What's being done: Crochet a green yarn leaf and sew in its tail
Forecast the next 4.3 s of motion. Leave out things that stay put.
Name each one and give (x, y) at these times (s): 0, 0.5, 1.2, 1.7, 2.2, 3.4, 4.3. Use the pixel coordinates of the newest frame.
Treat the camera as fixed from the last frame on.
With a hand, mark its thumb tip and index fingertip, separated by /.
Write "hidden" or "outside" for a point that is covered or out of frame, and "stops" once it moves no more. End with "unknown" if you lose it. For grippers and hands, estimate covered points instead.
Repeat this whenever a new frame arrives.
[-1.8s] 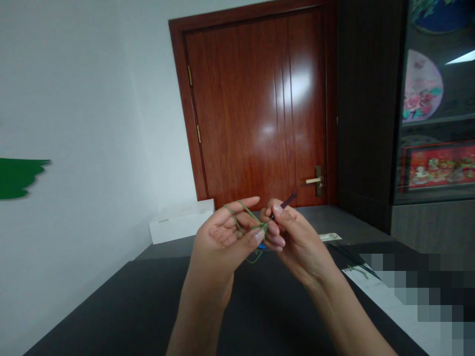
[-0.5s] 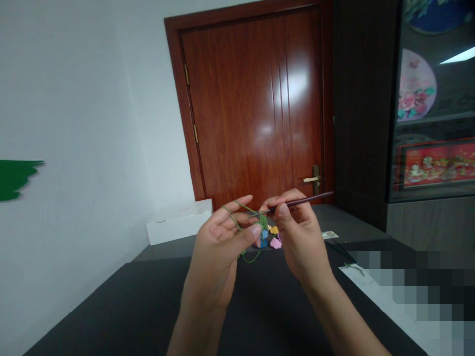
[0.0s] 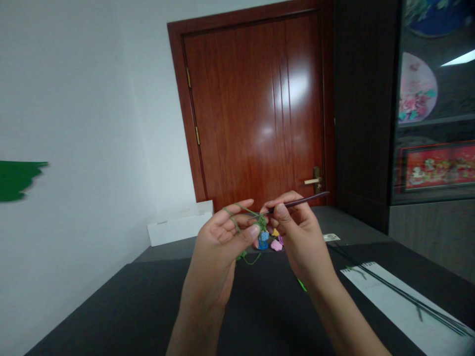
dark-handled crochet hook: (291, 204) (289, 205) (299, 220) (291, 206) (309, 246) (285, 209) (288, 203)
green yarn crochet leaf: (262, 222) (261, 222) (267, 231) (266, 238) (270, 236) (264, 237) (258, 223)
left hand: (263, 226)/(253, 203) (262, 220)/(249, 199) (268, 234)/(266, 206) (266, 238)/(268, 209) (274, 238)/(273, 207) (263, 237)/(267, 211) (261, 227)/(247, 197)
right hand: (274, 203)/(273, 209) (270, 206)/(270, 210) (278, 218)/(277, 221) (291, 198)/(287, 212) (276, 230)/(276, 233) (285, 200)/(283, 213) (276, 206)/(277, 208)

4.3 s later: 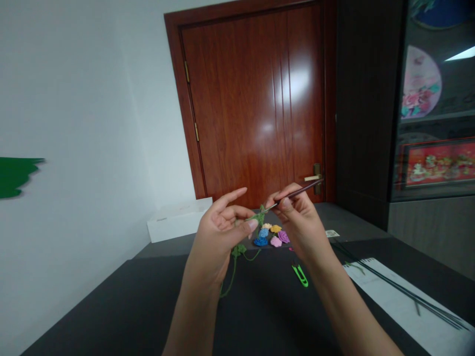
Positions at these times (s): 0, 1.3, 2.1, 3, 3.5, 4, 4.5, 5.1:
dark-handled crochet hook: (291, 195) (287, 194) (288, 194) (297, 194) (295, 232) (292, 250) (284, 251) (306, 205)
green yarn crochet leaf: (260, 217) (272, 218) (262, 219) (259, 218) (252, 213) (249, 215) (259, 215) (255, 214)
left hand: (263, 220)/(247, 190) (236, 200)/(238, 224) (265, 219)/(252, 193) (262, 219)/(250, 196) (260, 215)/(248, 194) (265, 224)/(245, 190) (263, 218)/(249, 192) (257, 215)/(233, 177)
right hand: (279, 198)/(279, 200) (283, 193)/(282, 198) (280, 197)/(282, 199) (276, 201)/(278, 203) (261, 220)/(256, 228) (259, 228)/(256, 233) (262, 227)/(264, 229) (278, 205)/(277, 208)

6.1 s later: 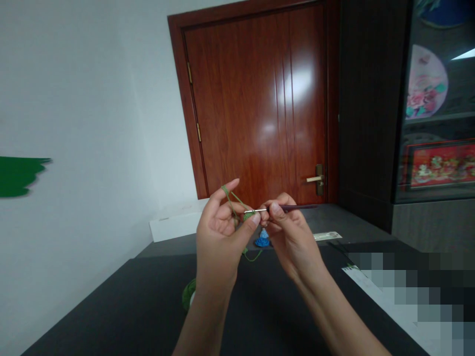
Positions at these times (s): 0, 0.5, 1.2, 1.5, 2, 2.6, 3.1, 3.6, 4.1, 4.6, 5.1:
dark-handled crochet hook: (279, 209) (281, 208) (292, 201) (275, 205) (285, 200) (282, 202) (287, 212) (289, 215) (288, 214) (295, 205) (295, 203)
green yarn crochet leaf: (250, 216) (257, 226) (255, 235) (258, 227) (263, 220) (266, 221) (258, 219) (260, 217) (266, 224) (270, 231) (268, 226)
left hand: (262, 213)/(236, 180) (271, 231)/(242, 176) (270, 243)/(256, 186) (272, 231)/(256, 191) (269, 223)/(253, 189) (271, 224)/(251, 193) (265, 220)/(240, 186) (264, 218)/(237, 186) (270, 224)/(244, 184) (268, 230)/(252, 179) (267, 227)/(246, 178)
right hand: (271, 205)/(276, 209) (278, 204)/(276, 209) (288, 199)/(285, 210) (268, 199)/(271, 217) (276, 198)/(272, 204) (273, 200)/(270, 205) (261, 215)/(265, 216) (262, 212)/(267, 214) (275, 214)/(277, 215) (299, 198)/(291, 208) (295, 197)/(289, 207)

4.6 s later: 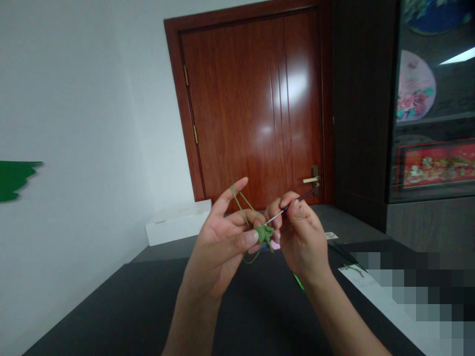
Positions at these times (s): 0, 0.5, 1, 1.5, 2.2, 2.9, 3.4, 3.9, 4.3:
dark-handled crochet hook: (289, 207) (289, 204) (299, 205) (297, 205) (295, 206) (287, 258) (286, 206) (292, 242) (282, 208)
left hand: (262, 233)/(246, 181) (261, 230)/(240, 180) (261, 232)/(241, 182) (266, 229)/(237, 177) (264, 236)/(245, 183) (263, 229)/(251, 191) (259, 235)/(258, 193) stops
right hand: (293, 199)/(286, 209) (289, 199)/(283, 209) (295, 203)/(290, 211) (286, 204)/(283, 210) (295, 201)/(291, 212) (262, 227)/(262, 231) (286, 197)/(281, 210) (267, 224)/(265, 227) (283, 196)/(283, 214)

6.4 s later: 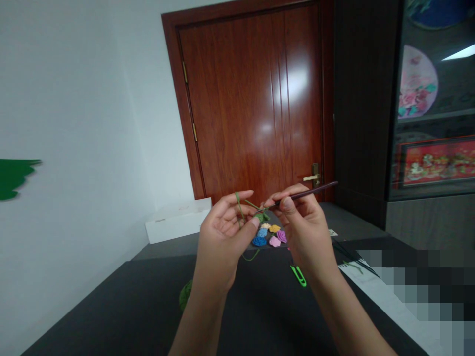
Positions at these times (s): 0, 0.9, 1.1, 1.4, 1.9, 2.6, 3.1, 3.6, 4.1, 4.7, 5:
dark-handled crochet hook: (298, 196) (305, 194) (308, 213) (300, 246) (296, 231) (294, 195) (298, 213) (306, 202) (282, 204) (307, 213) (313, 201)
green yarn crochet leaf: (262, 217) (260, 214) (257, 213) (253, 213) (263, 213) (266, 216) (260, 209) (266, 218) (262, 217) (270, 224) (270, 224)
left hand: (263, 218)/(252, 194) (262, 216)/(251, 196) (259, 216)/(249, 192) (260, 217)/(250, 191) (266, 214)/(246, 189) (267, 217)/(252, 186) (262, 212)/(245, 184) (266, 219)/(254, 188) (268, 218)/(257, 191) (270, 224)/(261, 192) (269, 225)/(264, 196)
right hand: (280, 196)/(280, 200) (283, 199)/(281, 203) (273, 215)/(270, 217) (263, 223)/(261, 224) (267, 220)/(273, 224) (284, 192)/(284, 205) (271, 209)/(279, 212) (293, 203)/(290, 206) (272, 197)/(278, 212) (292, 211)/(290, 212) (310, 199)/(304, 205)

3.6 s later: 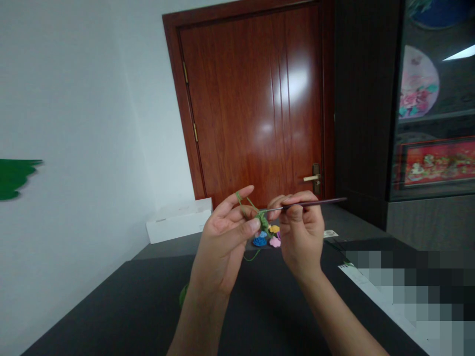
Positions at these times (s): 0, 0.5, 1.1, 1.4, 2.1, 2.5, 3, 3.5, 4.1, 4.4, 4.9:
dark-handled crochet hook: (303, 204) (279, 206) (303, 215) (309, 203) (304, 222) (309, 202) (293, 208) (301, 199) (290, 219) (299, 242) (281, 198)
green yarn crochet leaf: (263, 220) (260, 218) (267, 226) (267, 226) (263, 222) (265, 235) (263, 222) (268, 237) (263, 236) (267, 230) (263, 223)
left hand: (263, 221)/(252, 190) (265, 220)/(255, 193) (267, 225)/(259, 194) (266, 226)/(262, 198) (266, 224)/(242, 228) (265, 234)/(245, 225) (268, 223)/(248, 219) (272, 238)/(257, 225) (274, 233)/(250, 220) (274, 224)/(249, 220) (270, 221)/(253, 192)
right hand: (290, 204)/(287, 207) (270, 199)/(276, 214) (288, 213)/(287, 214) (306, 201)/(301, 207) (272, 217)/(276, 218) (303, 200)/(299, 209) (270, 208)/(278, 214) (292, 198)/(287, 205) (259, 221)/(264, 223) (262, 223)/(261, 226) (276, 198)/(272, 203)

